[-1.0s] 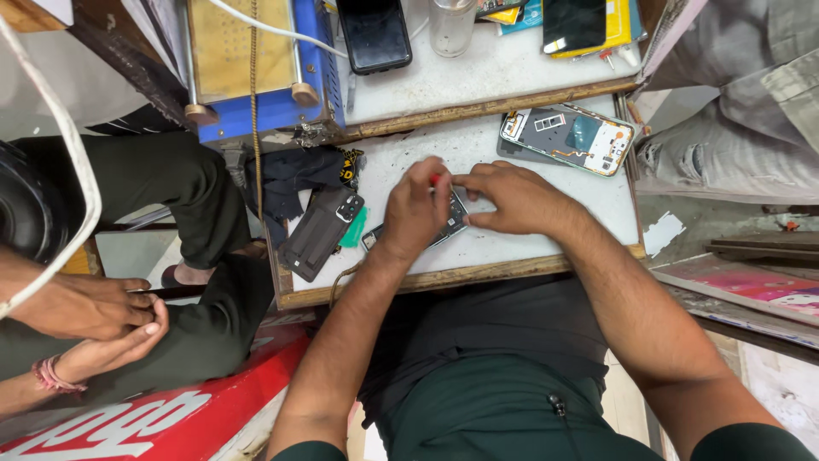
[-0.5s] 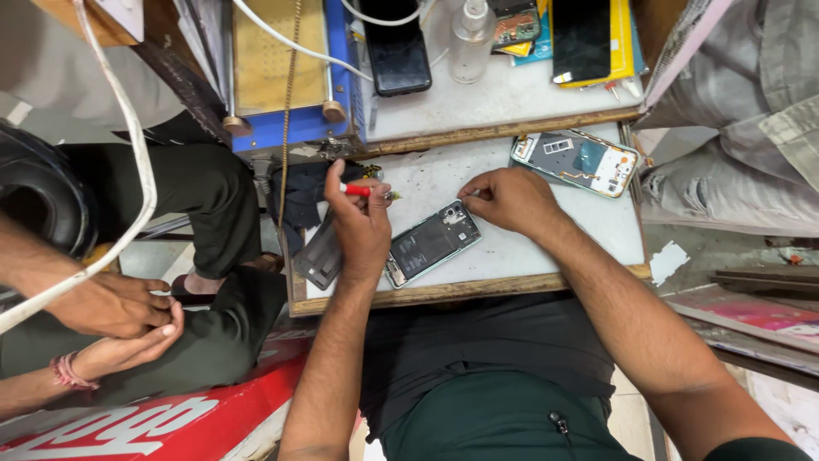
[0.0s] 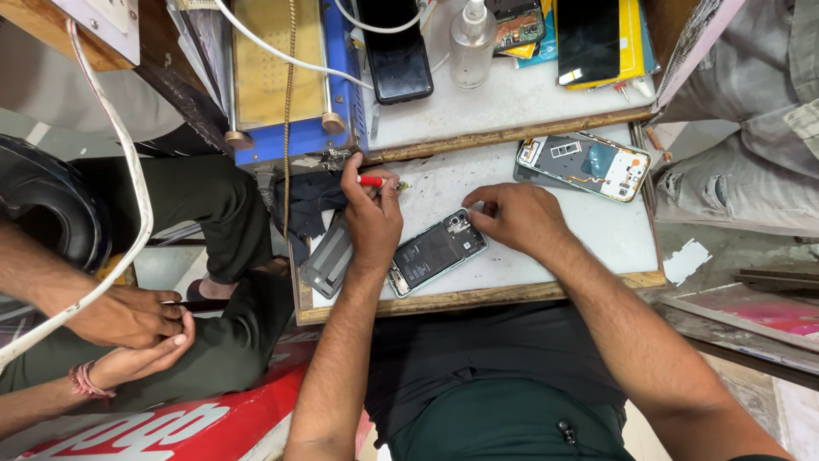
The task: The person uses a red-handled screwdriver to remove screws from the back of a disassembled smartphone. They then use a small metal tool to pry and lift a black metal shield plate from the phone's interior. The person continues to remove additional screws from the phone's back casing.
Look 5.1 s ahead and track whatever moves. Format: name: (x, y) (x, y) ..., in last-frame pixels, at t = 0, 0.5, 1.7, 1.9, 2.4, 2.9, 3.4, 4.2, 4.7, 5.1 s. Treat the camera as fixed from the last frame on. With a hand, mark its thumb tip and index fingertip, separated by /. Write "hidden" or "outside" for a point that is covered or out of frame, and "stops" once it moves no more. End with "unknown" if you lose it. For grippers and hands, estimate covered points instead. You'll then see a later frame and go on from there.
red-handled screwdriver: (381, 182) (403, 203) (418, 203) (425, 205) (423, 205) (437, 204) (453, 202) (455, 199) (456, 204) (448, 196)
left hand: (392, 176)/(358, 149) (419, 195)/(384, 171) (432, 199)/(394, 171) (441, 201)/(406, 174) (441, 204)/(413, 179) (460, 214)/(454, 191) (457, 204)/(465, 175) (459, 201)/(472, 172) (458, 209)/(472, 179) (443, 203)/(444, 166)
right hand: (472, 216)/(470, 204) (479, 222)/(473, 212) (463, 242)/(457, 221) (468, 236)/(468, 210) (467, 234)/(464, 205) (469, 234)/(468, 209) (459, 271)/(460, 225) stops

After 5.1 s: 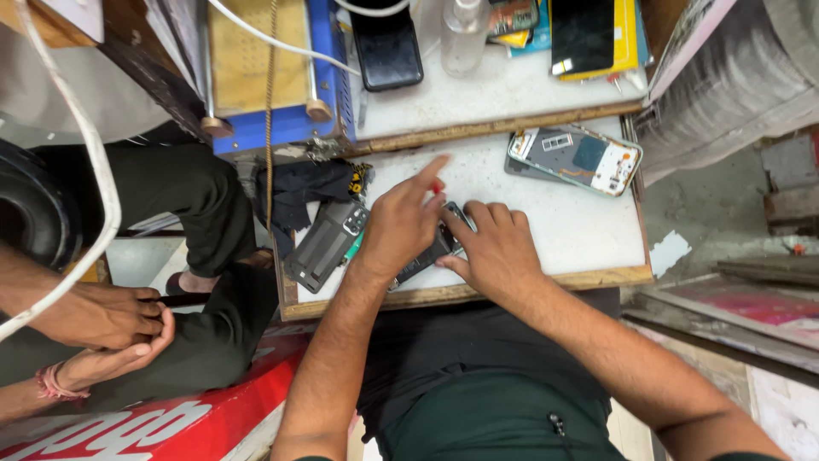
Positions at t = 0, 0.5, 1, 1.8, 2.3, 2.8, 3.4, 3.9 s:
red-handled screwdriver: (438, 188) (384, 169) (407, 212) (416, 209) (418, 208) hidden hidden hidden
left hand: (432, 195)/(434, 157) (393, 171)/(364, 137) (411, 214)/(377, 180) (419, 214)/(393, 182) (424, 214)/(401, 183) (458, 228)/(464, 200) (464, 220)/(483, 188) (460, 219)/(483, 186)
right hand: (442, 267)/(449, 218) (489, 226)/(488, 218) (487, 230)/(481, 221) (485, 232)/(478, 216) (483, 233)/(476, 217) (482, 239)/(478, 218) stops

